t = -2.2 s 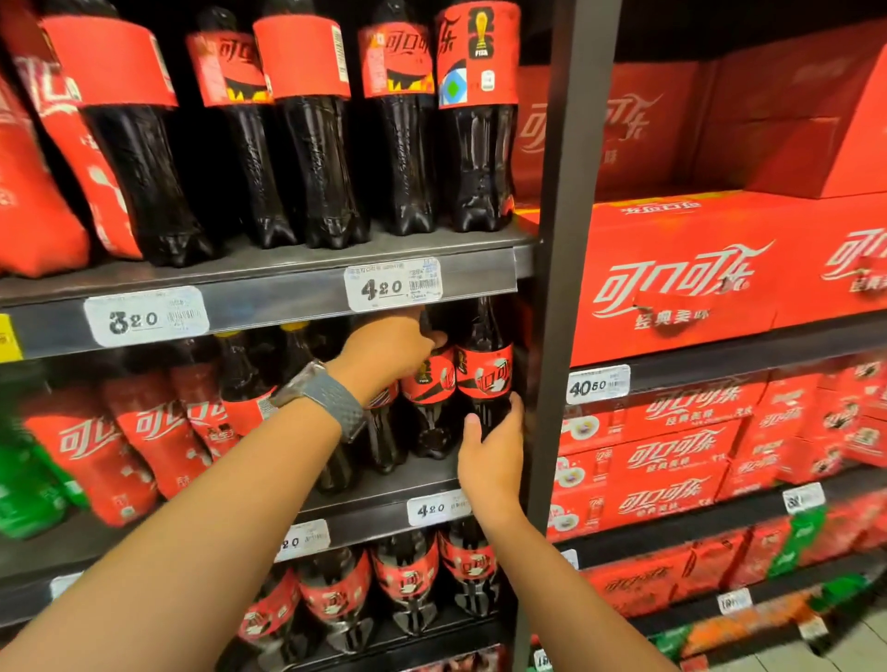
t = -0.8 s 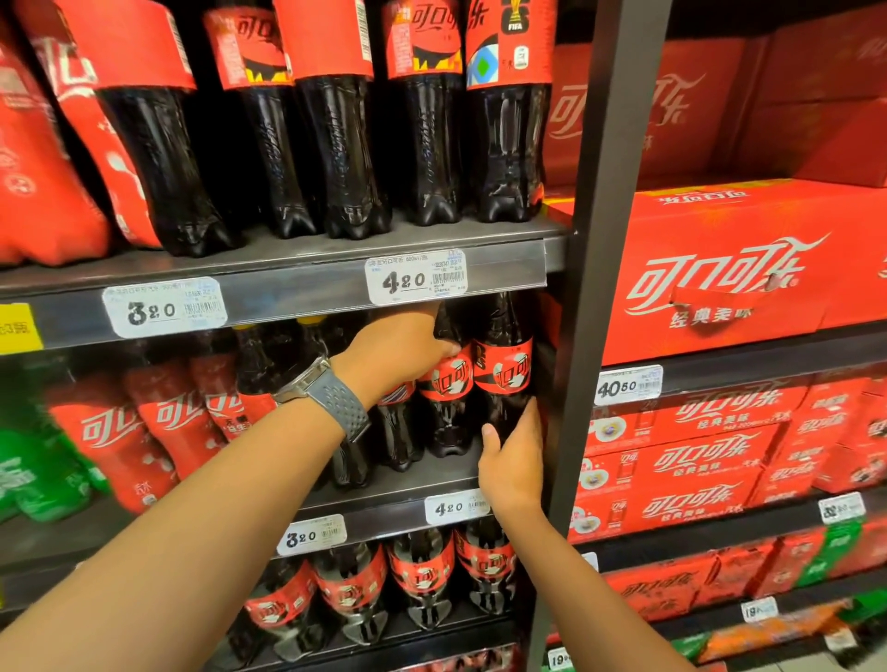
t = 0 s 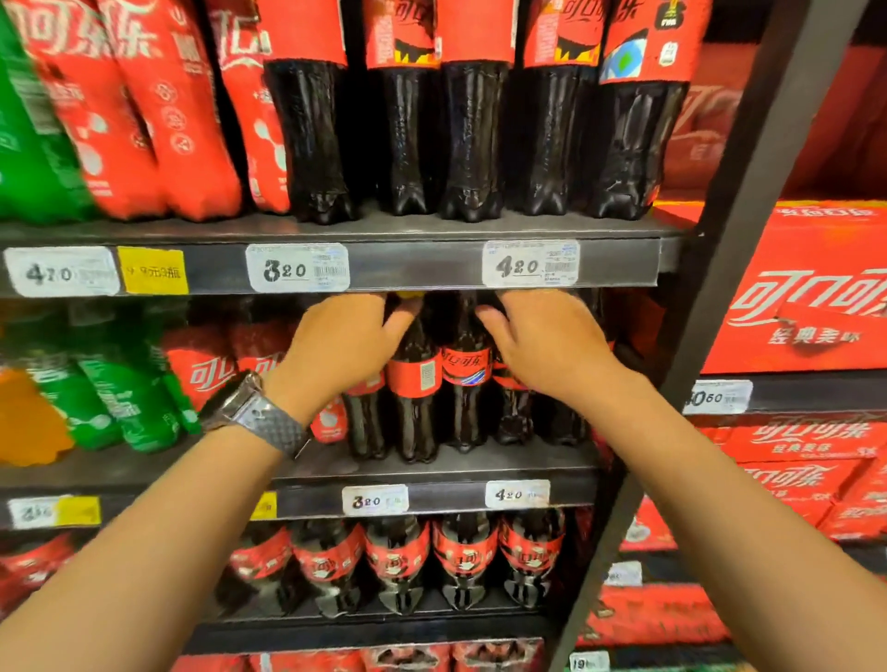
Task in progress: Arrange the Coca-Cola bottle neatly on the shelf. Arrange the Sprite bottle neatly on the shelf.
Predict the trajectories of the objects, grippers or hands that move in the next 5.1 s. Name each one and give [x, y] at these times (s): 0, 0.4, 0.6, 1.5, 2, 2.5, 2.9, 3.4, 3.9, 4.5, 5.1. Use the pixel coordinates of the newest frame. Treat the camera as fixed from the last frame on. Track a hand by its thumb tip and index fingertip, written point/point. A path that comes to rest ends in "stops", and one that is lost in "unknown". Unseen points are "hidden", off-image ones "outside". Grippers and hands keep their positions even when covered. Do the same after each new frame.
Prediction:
red-wrapped Coca-Cola bottle: [263, 353] [263, 353] [263, 353] [263, 353] [263, 353] [263, 353] [263, 353] [263, 353] [263, 353] [263, 353] [265, 376]
left hand: [411, 301]/[384, 297] [430, 303]/[410, 294] [417, 296]/[385, 326] [429, 304]/[393, 310] [420, 447]/[384, 407] [393, 428]/[369, 417] [336, 454]/[340, 407] [343, 441]/[347, 408] [344, 450]/[341, 410] [319, 445]/[325, 409] [220, 427]/[198, 403]
right hand: [486, 308]/[501, 304] [461, 295]/[473, 275] [481, 302]/[477, 297] [477, 302]/[464, 292] [461, 432]/[497, 399] [461, 432]/[481, 422] [372, 454]/[377, 411] [361, 437]/[379, 412] [363, 449]/[384, 414] [355, 452]/[375, 410] [256, 442]/[286, 399]

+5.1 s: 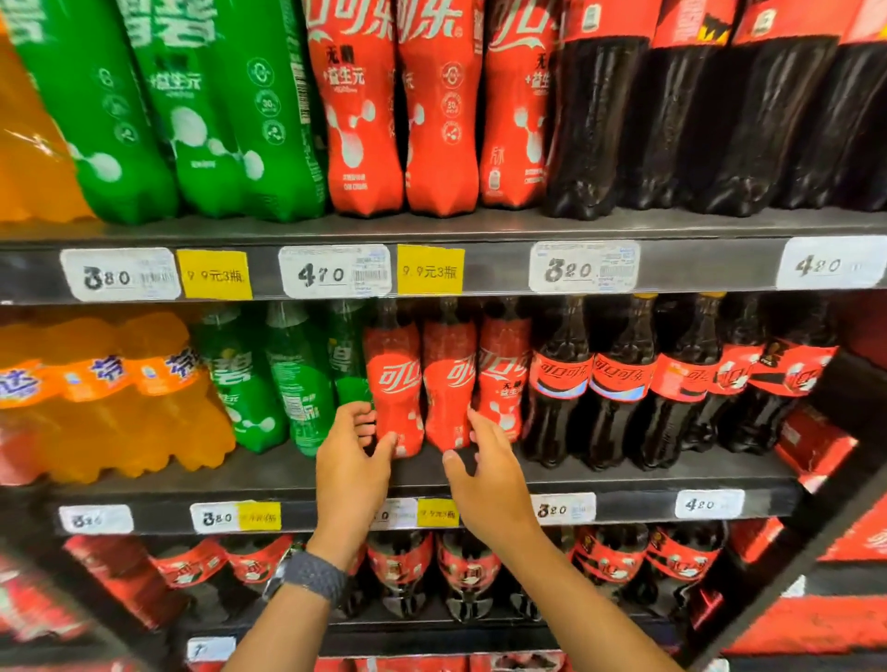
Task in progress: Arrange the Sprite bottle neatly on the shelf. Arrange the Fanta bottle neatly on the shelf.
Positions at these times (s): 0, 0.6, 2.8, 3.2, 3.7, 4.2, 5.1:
green Sprite bottle: [348, 363] [348, 363] [343, 379] stops
green Sprite bottle: [301, 381] [301, 381] [286, 384] [273, 381] [296, 379] [288, 380] [288, 380]
green Sprite bottle: [240, 378] [240, 378] [240, 378] [240, 378] [240, 378] [225, 373] [221, 373]
left hand: [396, 431]/[376, 406] [420, 426]/[382, 394] [291, 340]/[253, 347] [277, 431]/[241, 392] [276, 461]/[275, 421] [236, 437]/[215, 401] [160, 479]/[152, 430]
right hand: [448, 448]/[466, 403] [439, 454]/[467, 409] [358, 323]/[367, 326] [316, 349]/[307, 324] [300, 471]/[311, 421] [224, 431]/[246, 403] [174, 457]/[192, 419]

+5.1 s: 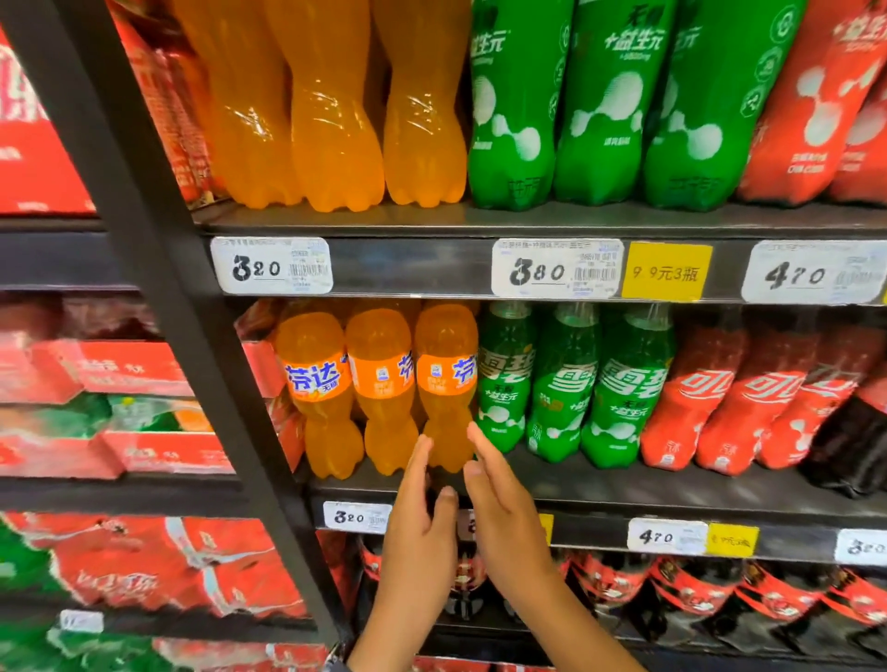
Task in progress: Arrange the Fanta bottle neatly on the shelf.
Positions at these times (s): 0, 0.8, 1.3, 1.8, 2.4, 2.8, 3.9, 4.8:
orange Fanta bottle: [247, 97] [247, 97] [247, 97] [247, 97] [247, 97] [247, 97] [247, 97] [223, 22]
orange Fanta bottle: [330, 97] [330, 97] [330, 97] [330, 97] [330, 97] [330, 97] [330, 97] [323, 21]
left hand: [447, 484]/[433, 431] [424, 448]/[362, 405] [413, 452]/[360, 404] [346, 478]/[321, 426] [356, 446]/[303, 402] [365, 460]/[300, 415] outside outside
right hand: [467, 462]/[467, 421] [433, 435]/[466, 403] [431, 435]/[469, 402] [383, 434]/[411, 392] [375, 445]/[412, 411] [394, 468]/[409, 450] outside outside

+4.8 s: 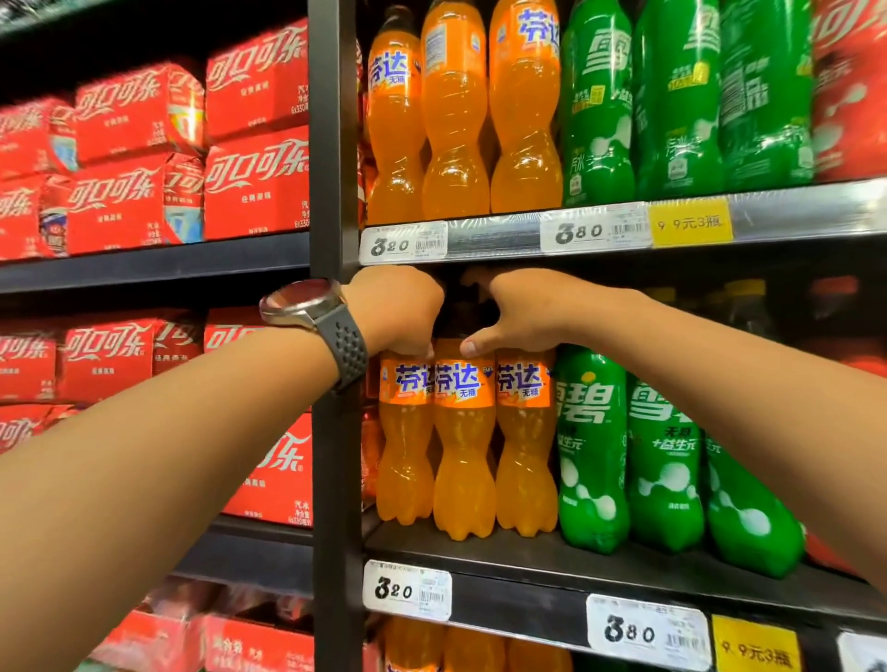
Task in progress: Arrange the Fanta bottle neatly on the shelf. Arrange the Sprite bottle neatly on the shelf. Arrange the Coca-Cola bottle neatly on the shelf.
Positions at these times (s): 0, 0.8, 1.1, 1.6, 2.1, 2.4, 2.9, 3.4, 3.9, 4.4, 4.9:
orange Fanta bottle: [406, 423] [416, 448] [416, 448] [416, 448] [416, 448] [416, 448] [416, 448] hidden hidden hidden hidden
orange Fanta bottle: [464, 425] [463, 424] [474, 454] [474, 454] [474, 454] [474, 454] [474, 454] [474, 454] [474, 454] hidden hidden
orange Fanta bottle: [525, 423] [522, 423] [524, 428] [526, 432] [549, 435] stops
green Sprite bottle: [593, 436] [593, 436] [593, 436] [593, 436] [593, 436] [583, 431] [598, 430] [613, 447] stops
green Sprite bottle: [665, 436] [665, 436] [665, 436] [665, 436] [665, 436] [665, 436] [665, 436] [658, 431] [671, 436] [695, 457] [695, 457]
green Sprite bottle: [751, 464] [751, 464] [751, 464] [751, 464] [735, 440] [735, 437] [742, 440] [753, 452] stops
red-wrapped Coca-Cola bottle: [850, 466] [850, 466] [850, 466] [850, 466] [850, 466] [850, 466] [850, 466] [806, 438] [832, 438] [832, 438] [852, 438]
left hand: [430, 343]/[423, 316] [478, 372]/[461, 326] [480, 373]/[469, 303] [545, 398]/[525, 292] [585, 297]/[573, 296] [584, 298]/[581, 289] [631, 299]/[622, 255] [680, 291]/[672, 274] [677, 287]/[676, 273] [738, 274]/[694, 265] [852, 298]/[844, 259]
right hand: [454, 347]/[489, 310] [516, 301]/[516, 282] [511, 296]/[512, 278] [543, 288]/[562, 289] [715, 298]/[719, 276] [723, 294]/[731, 292] [747, 286]/[735, 286] [837, 297]/[809, 275] outside outside outside/[880, 263]

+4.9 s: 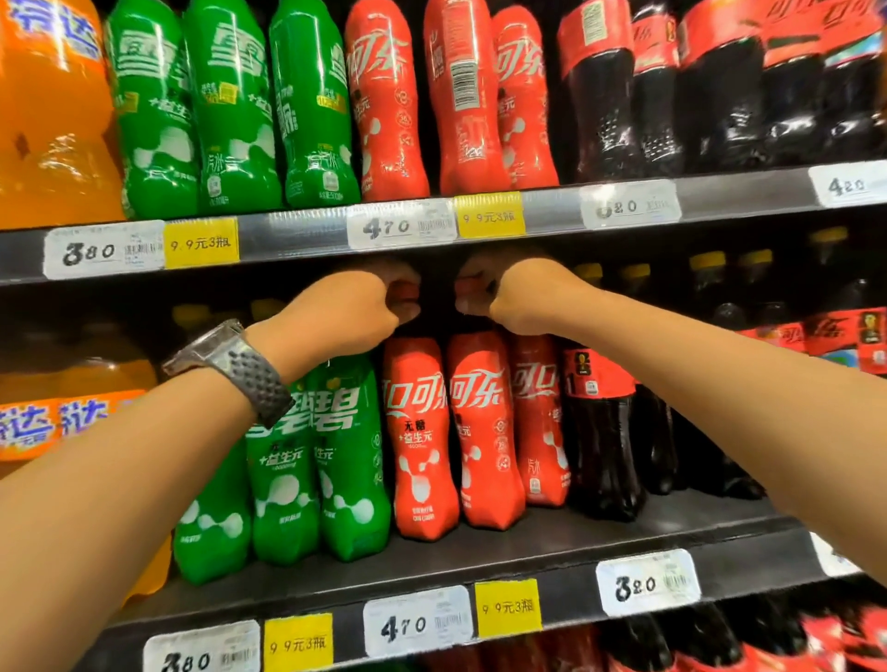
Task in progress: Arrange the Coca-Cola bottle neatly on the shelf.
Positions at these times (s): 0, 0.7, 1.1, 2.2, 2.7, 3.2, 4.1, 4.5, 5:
red-wrapped Coca-Cola bottle: [419, 423] [446, 454] [446, 454] [446, 454] [446, 454] [446, 454] hidden hidden hidden
red-wrapped Coca-Cola bottle: [484, 416] [505, 435] [505, 435] [505, 435] [505, 435] [505, 435] [505, 435] [505, 435] hidden
red-wrapped Coca-Cola bottle: [539, 409] [539, 409] [540, 401] [572, 407] [549, 416] [549, 416] [549, 416] [549, 416] hidden
yellow-capped Coca-Cola bottle: [601, 405] [601, 405] [601, 400] [617, 396] [609, 393] [614, 392] [628, 399] stops
yellow-capped Coca-Cola bottle: [654, 409] [654, 409] [654, 409] [654, 409] [654, 409] [654, 409] [646, 386] [661, 384] [657, 386]
yellow-capped Coca-Cola bottle: [721, 339] [721, 339] [721, 339] [721, 339] [721, 339] [741, 380] [735, 376] stops
yellow-capped Coca-Cola bottle: [845, 353] [845, 353] [845, 353] [845, 353] [845, 353] [845, 353] [845, 353] [845, 353] [884, 361]
left hand: [419, 302]/[422, 268] [511, 283]/[510, 246] [530, 294]/[516, 297] [625, 299]/[601, 268] [598, 315]/[574, 266] [597, 289]/[578, 277] [648, 285]/[639, 273] [680, 266]/[659, 246] [779, 260]/[746, 266]
right hand: [456, 301]/[453, 271] [544, 270]/[529, 244] [568, 289]/[567, 274] [593, 284]/[591, 268] [675, 252]/[656, 229] [685, 272]/[689, 258] [708, 276]/[676, 257] [722, 263]/[690, 248] [846, 251]/[808, 244]

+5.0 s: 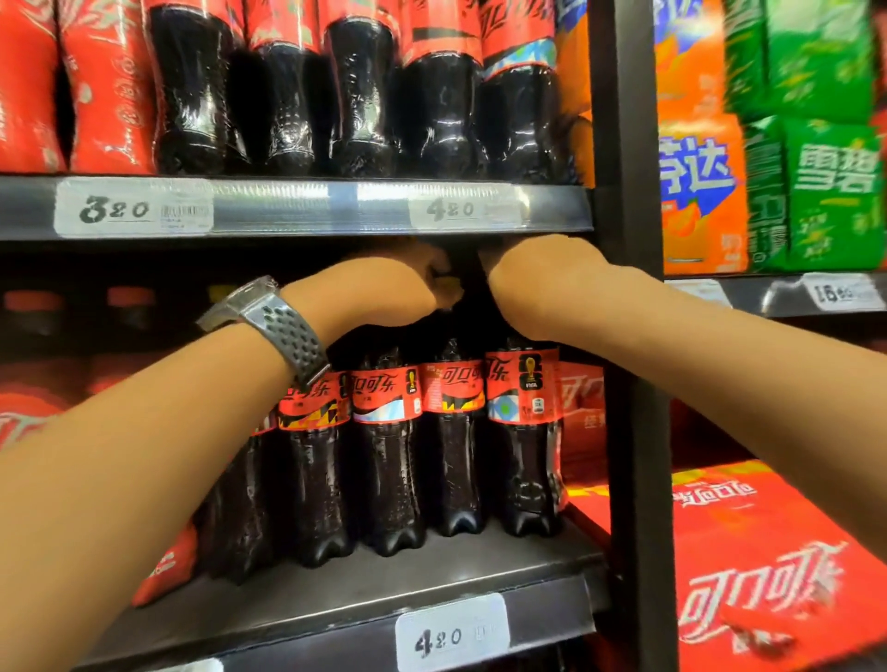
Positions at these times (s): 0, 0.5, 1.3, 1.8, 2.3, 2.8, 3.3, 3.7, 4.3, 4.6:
yellow-capped Coca-Cola bottle: [524, 413] [525, 414] [530, 411] [532, 371] [532, 371] hidden hidden hidden hidden hidden
yellow-capped Coca-Cola bottle: [284, 62] [284, 62] [284, 62] [284, 62] [284, 62] [284, 62] [284, 62] [284, 62] [301, 94] [297, 86]
left hand: [464, 290]/[447, 293] [454, 291]/[453, 289] [454, 283]/[453, 238] [447, 159]/[462, 140] outside outside outside outside outside outside
right hand: [516, 285]/[495, 274] [509, 281]/[500, 263] [519, 293]/[495, 277] [498, 113]/[503, 141] outside outside outside outside outside outside

